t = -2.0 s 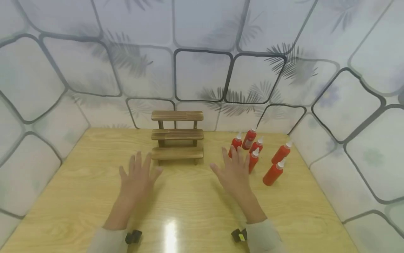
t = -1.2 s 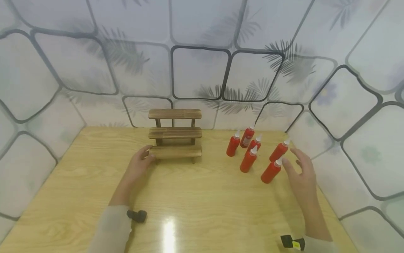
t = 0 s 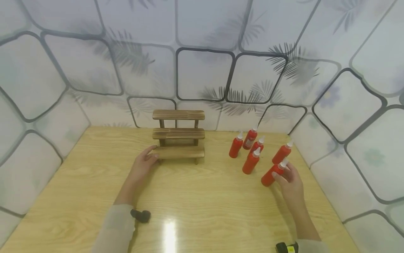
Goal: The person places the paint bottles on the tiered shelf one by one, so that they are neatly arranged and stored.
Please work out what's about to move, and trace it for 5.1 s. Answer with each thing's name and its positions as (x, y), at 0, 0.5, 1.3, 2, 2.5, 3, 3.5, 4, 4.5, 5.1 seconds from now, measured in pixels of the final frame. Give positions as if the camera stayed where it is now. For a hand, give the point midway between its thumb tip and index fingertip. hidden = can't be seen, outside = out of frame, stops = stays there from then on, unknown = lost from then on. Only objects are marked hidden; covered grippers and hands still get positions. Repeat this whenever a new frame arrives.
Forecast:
red paint bottle with white cap: (273, 174) (262, 170) (227, 145) (194, 120) (175, 107) (164, 105) (159, 103) stops
right hand: (277, 165) (268, 159) (231, 135) (194, 109) (174, 98) (162, 94) (160, 91) (183, 109) (241, 139) (270, 156)

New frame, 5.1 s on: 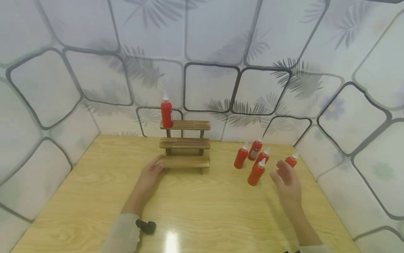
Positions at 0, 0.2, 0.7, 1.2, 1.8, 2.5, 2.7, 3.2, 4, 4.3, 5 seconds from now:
red paint bottle with white cap: (256, 173) (256, 173) (256, 173) (256, 172) (249, 167) (224, 142) (217, 136) (199, 122) (183, 114) stops
right hand: (275, 166) (269, 169) (259, 167) (259, 165) (251, 160) (227, 134) (219, 128) (201, 113) (182, 105) stops

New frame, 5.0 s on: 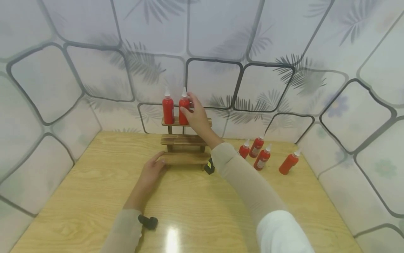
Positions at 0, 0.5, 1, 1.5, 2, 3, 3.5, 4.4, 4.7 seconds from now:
red paint bottle with white cap: (244, 150) (244, 150) (244, 150) (244, 150) (244, 150) (241, 154) (237, 153) (213, 130) (208, 121)
right hand: (183, 100) (199, 107) (239, 130) (257, 147) (248, 147) (244, 146) (239, 146) (215, 121) (210, 111)

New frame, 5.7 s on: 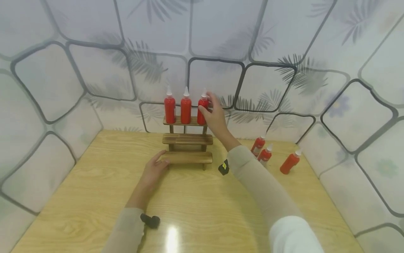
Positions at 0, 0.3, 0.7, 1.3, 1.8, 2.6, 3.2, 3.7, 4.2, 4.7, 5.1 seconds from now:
red paint bottle with white cap: (264, 156) (264, 156) (264, 156) (264, 156) (264, 156) (264, 159) (261, 159) (250, 156) (236, 146) (216, 136) (198, 132)
right hand: (202, 99) (208, 98) (223, 106) (258, 129) (269, 148) (267, 152) (263, 151) (251, 148) (239, 138) (218, 127) (198, 123)

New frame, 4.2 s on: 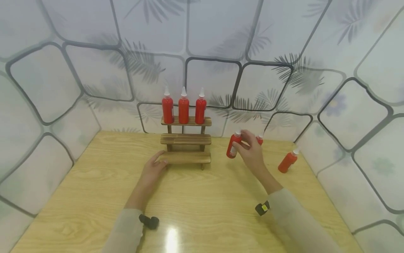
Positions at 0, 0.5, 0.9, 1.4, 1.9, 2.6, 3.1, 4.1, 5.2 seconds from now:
red paint bottle with white cap: (234, 145) (213, 135) (195, 132) (183, 129) (170, 127) stops
right hand: (237, 137) (215, 126) (196, 123) (181, 120) (169, 119) (173, 120) (201, 125) (263, 132) (258, 138)

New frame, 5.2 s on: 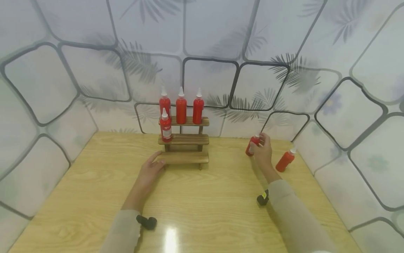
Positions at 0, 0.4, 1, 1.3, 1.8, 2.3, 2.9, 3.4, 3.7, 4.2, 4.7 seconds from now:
red paint bottle with white cap: (252, 145) (246, 144) (225, 138) (213, 134) (197, 130) (186, 128) stops
right hand: (256, 137) (249, 135) (227, 130) (216, 126) (197, 124) (186, 120) (182, 119) (199, 125) (220, 131) (268, 134) (297, 145)

